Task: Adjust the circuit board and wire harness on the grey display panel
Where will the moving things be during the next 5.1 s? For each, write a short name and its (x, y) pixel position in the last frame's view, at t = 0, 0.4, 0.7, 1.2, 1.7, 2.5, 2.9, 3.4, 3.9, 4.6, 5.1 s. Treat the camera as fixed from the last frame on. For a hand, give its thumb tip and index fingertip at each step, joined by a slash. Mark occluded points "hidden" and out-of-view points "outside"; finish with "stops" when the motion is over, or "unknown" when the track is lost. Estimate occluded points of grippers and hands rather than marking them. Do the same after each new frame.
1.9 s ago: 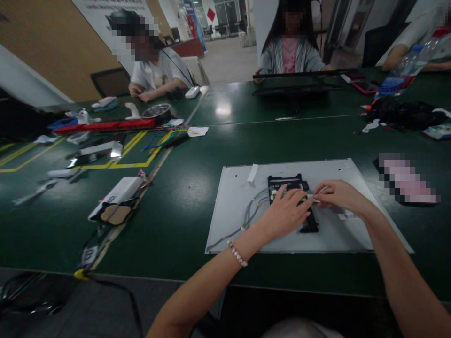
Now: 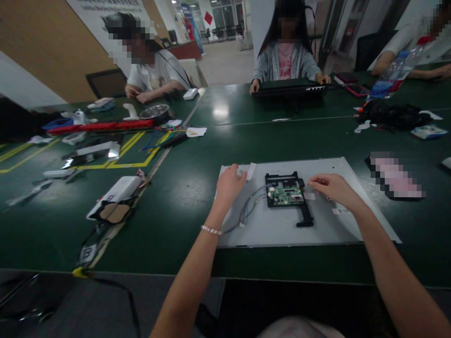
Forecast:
long white tape strip: (251, 172) (251, 173) (251, 173) (254, 179) (256, 201) (252, 201) (251, 201) (252, 203) (252, 204) (254, 207) (255, 210)
left hand: (245, 172)/(241, 169) (249, 178)/(251, 178) (245, 171)/(244, 164) (246, 168)/(251, 167) (251, 190)/(254, 192) (247, 197)/(251, 195) (247, 199)/(251, 198) (248, 199)/(252, 196) (245, 198)/(251, 199) (253, 207)/(250, 199) (254, 209)/(251, 199)
right hand: (311, 184)/(308, 187) (313, 179)/(310, 182) (312, 177)/(307, 180) (301, 183)/(294, 182) (272, 212)/(259, 205) (263, 217)/(259, 217) (261, 217)/(255, 217) (261, 219)/(256, 219) (261, 221)/(253, 221) (260, 224)/(256, 225) (262, 225)/(260, 226)

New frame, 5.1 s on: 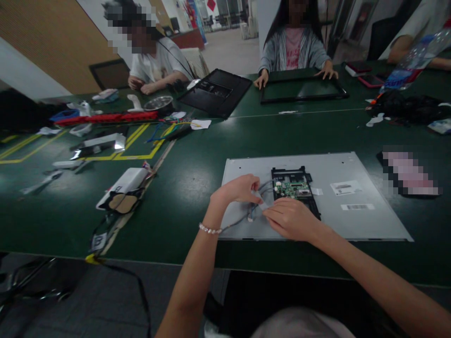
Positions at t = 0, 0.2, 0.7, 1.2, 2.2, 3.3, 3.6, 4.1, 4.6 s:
grey display panel: (303, 197) (303, 197) (303, 197) (300, 195) (278, 196) (233, 190) (225, 189) stops
circuit board in black bracket: (292, 188) (292, 188) (292, 188) (292, 188) (292, 188) (292, 188) (292, 188) (219, 179) (211, 172)
long white tape strip: (262, 204) (263, 202) (262, 205) (174, 190) stops
left hand: (260, 203)/(257, 193) (261, 208)/(258, 192) (270, 213)/(257, 191) (272, 213)/(256, 191) (312, 242)/(315, 227) (289, 239)/(291, 224) (286, 238)/(289, 226) (242, 202)/(236, 181) (222, 182)/(219, 170)
right hand: (269, 218)/(266, 219) (270, 219)/(267, 219) (293, 220)/(283, 216) (385, 208)/(393, 192) (354, 210)/(354, 195) (286, 224)/(277, 203) (274, 223)/(268, 202) (263, 210)/(259, 191) unknown

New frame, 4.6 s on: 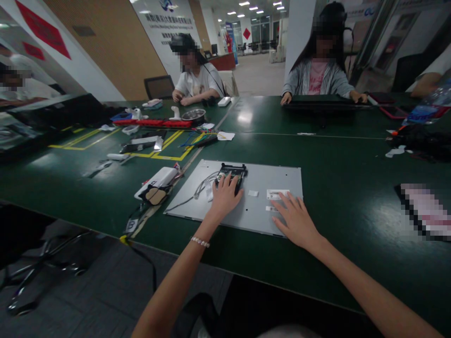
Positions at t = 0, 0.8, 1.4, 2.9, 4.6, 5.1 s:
grey display panel: (243, 196) (243, 196) (243, 196) (243, 196) (243, 200) (249, 204)
long white tape strip: (209, 190) (208, 189) (210, 181) (222, 156) stops
short white tape piece: (253, 193) (253, 193) (253, 193) (254, 192) (226, 159) (226, 159)
left hand: (240, 189)/(238, 178) (209, 186)/(206, 179) (207, 172)/(207, 173) (251, 191)/(258, 188) (192, 168)/(190, 167) (194, 170)/(192, 169)

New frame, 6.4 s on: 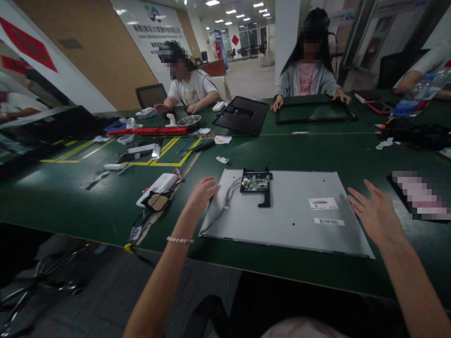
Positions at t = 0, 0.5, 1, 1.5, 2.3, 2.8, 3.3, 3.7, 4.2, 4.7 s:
grey display panel: (283, 209) (297, 210) (309, 210) (318, 207) (312, 205) stops
circuit board in black bracket: (255, 183) (255, 183) (255, 183) (255, 183) (255, 183) (285, 181) (302, 190) (308, 195) (303, 193) (301, 193)
left hand: (215, 182)/(215, 178) (227, 183)/(225, 179) (238, 183)/(237, 178) (245, 183)/(244, 177) (247, 191)/(247, 184) (246, 193)/(248, 187) (247, 193)/(248, 186) (272, 192)/(268, 172) (292, 195)/(287, 174) (288, 211)/(291, 176)
right hand: (373, 189)/(365, 181) (384, 192)/(380, 184) (399, 191)/(392, 186) (393, 191)/(402, 181) (294, 196)/(293, 170) (285, 189)/(285, 165) (303, 198)/(306, 167) (310, 205)/(313, 175) (303, 203)/(308, 174) (303, 203)/(307, 175)

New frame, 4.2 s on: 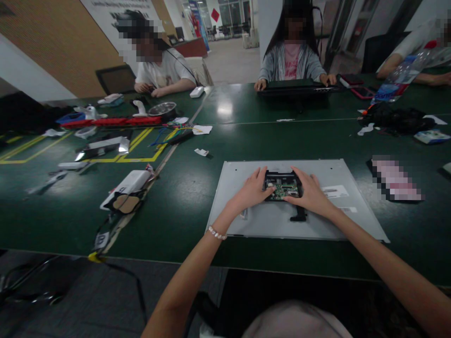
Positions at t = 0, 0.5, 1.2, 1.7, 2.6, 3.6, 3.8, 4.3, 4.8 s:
long white tape strip: (201, 151) (201, 151) (201, 151) (216, 161) (246, 183) (244, 188) stops
short white tape piece: (204, 153) (204, 153) hidden hidden hidden (247, 183) (249, 182) (268, 177) (287, 173)
left hand: (274, 189)/(269, 167) (270, 206)/(273, 170) (219, 156)/(215, 143) (203, 154)/(206, 155) (246, 192)/(250, 190) (244, 190)/(247, 180) (243, 190)/(246, 180) (246, 191)/(250, 181) (246, 191)/(251, 182)
right hand: (286, 197)/(291, 167) (285, 197)/(289, 167) (294, 192)/(295, 168) (293, 189)/(295, 168) (294, 190)/(295, 169) (251, 189)/(250, 192) (254, 183)/(252, 185) (291, 175)/(288, 179) (290, 177)/(286, 178)

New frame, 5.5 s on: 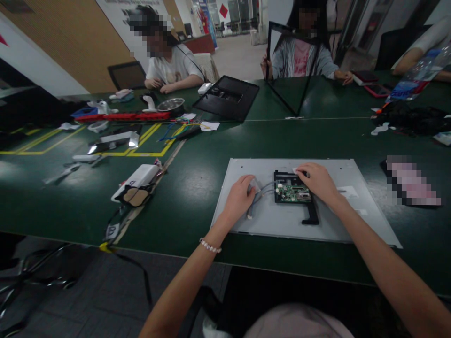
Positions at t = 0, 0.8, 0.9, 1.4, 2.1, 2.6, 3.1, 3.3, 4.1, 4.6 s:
long white tape strip: (255, 185) (254, 186) (254, 187) (257, 196) (259, 195) (260, 197) (262, 199) (262, 200) (259, 196) (259, 196)
left hand: (253, 188)/(258, 178) (249, 186)/(255, 179) (249, 186)/(255, 181) (252, 192)/(257, 190) (258, 203)/(262, 193) (260, 202)/(261, 191) (262, 204)/(263, 189) (263, 207)/(263, 190) (265, 211)/(259, 190) (289, 225)/(291, 204)
right hand: (299, 172)/(294, 173) (264, 191)/(259, 193) (265, 193)/(260, 194) (266, 205)/(262, 206) (268, 209)/(264, 209) (259, 253)/(261, 210) (257, 255)/(263, 215) (260, 252)/(263, 215) (368, 201)/(362, 190) (375, 200)/(370, 190)

